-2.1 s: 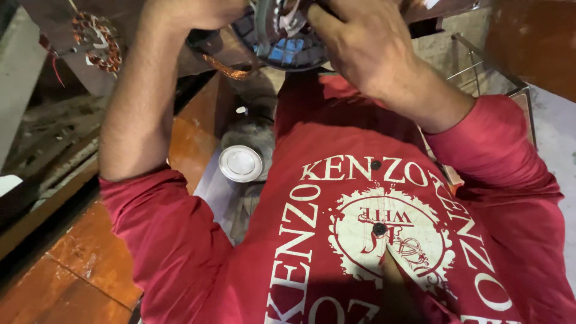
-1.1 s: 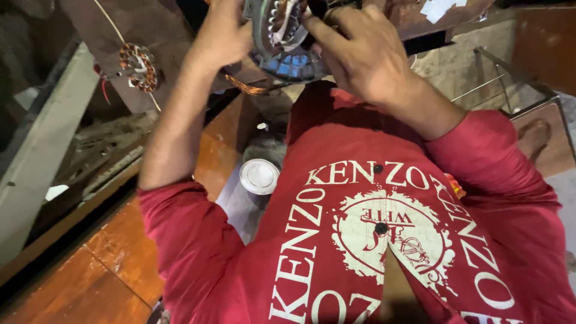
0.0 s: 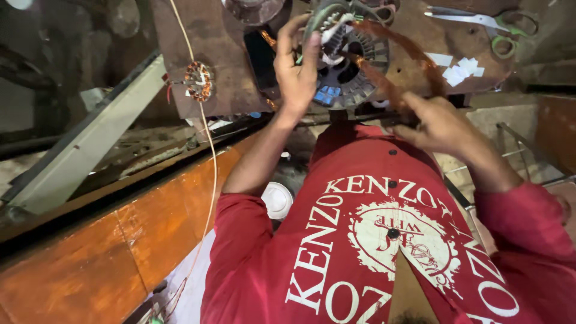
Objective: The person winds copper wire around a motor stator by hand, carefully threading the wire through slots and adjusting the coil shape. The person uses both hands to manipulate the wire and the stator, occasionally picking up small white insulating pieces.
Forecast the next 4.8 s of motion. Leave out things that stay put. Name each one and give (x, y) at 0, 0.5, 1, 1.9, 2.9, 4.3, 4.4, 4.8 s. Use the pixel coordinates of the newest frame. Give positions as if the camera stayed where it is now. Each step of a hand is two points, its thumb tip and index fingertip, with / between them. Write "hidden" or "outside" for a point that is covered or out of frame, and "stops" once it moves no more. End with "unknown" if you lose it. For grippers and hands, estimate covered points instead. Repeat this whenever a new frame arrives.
green metal motor stator: (330, 32) (334, 32) (348, 60) (373, 62) (364, 57) (353, 50) stops
copper wire coil: (405, 72) (404, 95) hidden hidden hidden (387, 70) (387, 71) (397, 79)
left hand: (317, 36)/(307, 16) (322, 29)/(314, 13) (351, 67)/(344, 46) (358, 55)/(364, 46) (367, 42)/(359, 46) (344, 52)/(341, 33) stops
right hand: (392, 132)/(397, 108) (415, 138)/(407, 124) (362, 75)/(389, 22) (378, 66)/(401, 30) (366, 66)/(390, 26) (366, 103)/(374, 94) (369, 106)/(376, 97) (398, 106)/(409, 80)

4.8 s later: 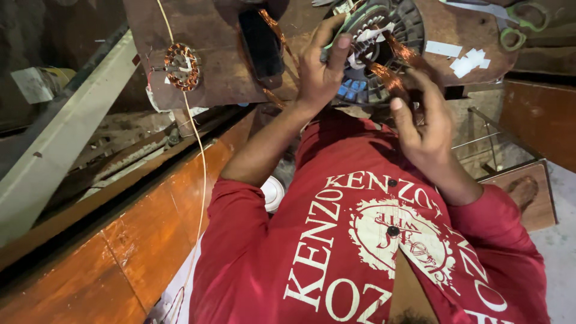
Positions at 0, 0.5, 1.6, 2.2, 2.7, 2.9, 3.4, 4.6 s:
green metal motor stator: (362, 38) (359, 37) (341, 39) (341, 39) (341, 39) (341, 39) (341, 39) (346, 44)
copper wire coil: (400, 72) (427, 91) (446, 95) (479, 44) (455, 59) (442, 62) (432, 38) (405, 72)
left hand: (346, 38)/(345, 18) (342, 23)/(349, 8) (361, 113)/(370, 104) (336, 140)/(337, 137) (384, 156)/(390, 143) (404, 157)/(417, 137) (347, 116)/(337, 93) (337, 54)/(329, 9)
right hand: (399, 100)/(413, 75) (409, 138)/(419, 96) (473, 153)/(461, 145) (525, 85)/(507, 90) (475, 104)/(468, 72) (435, 120)/(428, 62) (395, 101)/(400, 60) (399, 120)/(415, 63)

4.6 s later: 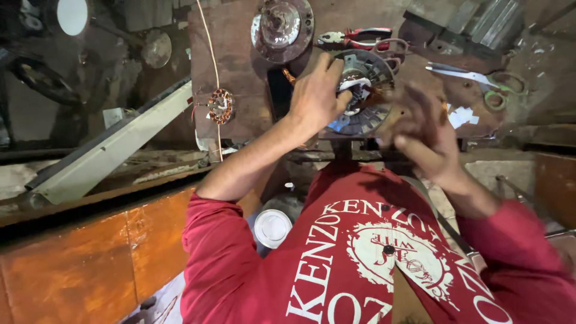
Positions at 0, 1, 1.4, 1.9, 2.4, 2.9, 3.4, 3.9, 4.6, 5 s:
green metal motor stator: (354, 86) (362, 90) (366, 94) (365, 102) (372, 105) (370, 108) (368, 103) (365, 102) (369, 102) (374, 99)
copper wire coil: (400, 103) (419, 98) (429, 104) (431, 100) (440, 99) (451, 125) (431, 139) (429, 112) (439, 98) (442, 99)
left hand: (347, 94)/(339, 60) (352, 91)/(350, 65) (357, 107)/(356, 72) (343, 102)/(354, 100) (364, 113)/(374, 115) (365, 115)/(380, 117) (362, 103)/(375, 105) (362, 102)/(367, 106) (366, 106)/(369, 109) (373, 107)/(378, 107)
right hand: (401, 145)/(408, 95) (380, 128)/(375, 101) (390, 124)/(388, 105) (396, 127)/(393, 108) (402, 130)/(400, 117) (458, 177)/(448, 167) (443, 202)/(429, 191) (400, 143)/(391, 109) (388, 127)/(395, 126) (391, 124)/(399, 130)

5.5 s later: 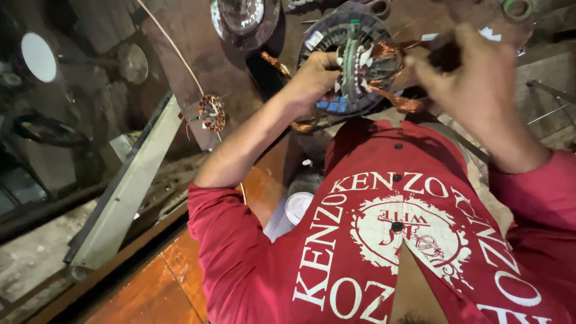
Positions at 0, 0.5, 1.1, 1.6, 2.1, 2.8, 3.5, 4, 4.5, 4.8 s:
green metal motor stator: (352, 70) (343, 67) (354, 59) (354, 61) (351, 58) (351, 64) (359, 63) (349, 57) (359, 54) (358, 55)
copper wire coil: (400, 90) (385, 71) (376, 56) (332, 63) (363, 52) (367, 71) (403, 64) (432, 58) (392, 67) (370, 72)
left hand: (353, 76)/(360, 72) (347, 71)/(352, 70) (337, 60)/(341, 58) (316, 69)/(323, 65) (304, 74)/(309, 71) (321, 74)/(315, 60) (337, 73)/(345, 56) (333, 64)/(339, 55) stops
right hand: (406, 64)/(432, 53) (393, 62)/(396, 33) (396, 70)/(383, 48) (379, 73)/(372, 49) (367, 59)/(368, 38) (371, 66)/(369, 49) (377, 62)/(376, 46) (367, 67)/(361, 46) (376, 57)/(371, 45) (374, 58)/(372, 47)

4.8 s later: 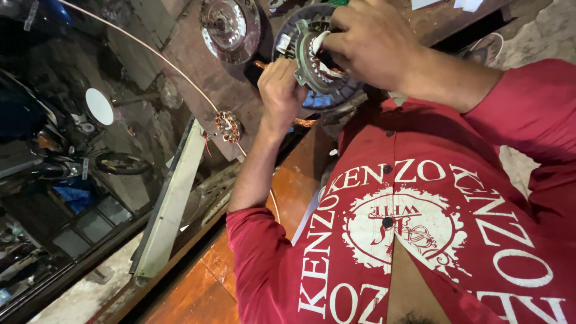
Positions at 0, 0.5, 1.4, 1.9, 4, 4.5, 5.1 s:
copper wire coil: (336, 72) (410, 31) (341, 71) (344, 69) hidden (345, 58) (343, 59)
left hand: (302, 75)/(303, 60) (307, 69)/(306, 59) (304, 68)/(306, 48) (305, 70)/(306, 53) (308, 59)/(306, 38) (303, 71)/(306, 44) (310, 57)/(305, 43)
right hand: (336, 57)/(330, 47) (342, 53)/(336, 46) (341, 52)/(341, 46) (353, 60)/(333, 42) unknown

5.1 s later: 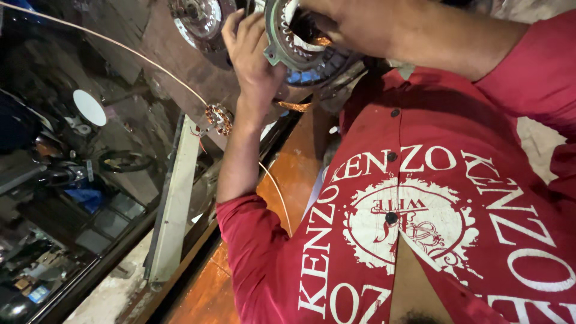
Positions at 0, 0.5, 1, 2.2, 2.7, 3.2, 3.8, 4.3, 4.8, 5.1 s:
green metal motor stator: (297, 32) (296, 38) (302, 34) outside outside outside outside outside outside outside
left hand: (285, 40)/(277, 25) (291, 39)/(281, 26) (285, 37)/(285, 29) outside outside outside outside outside outside outside
right hand: (310, 24)/(290, 7) (310, 21)/(315, 16) (329, 55)/(307, 36) unknown

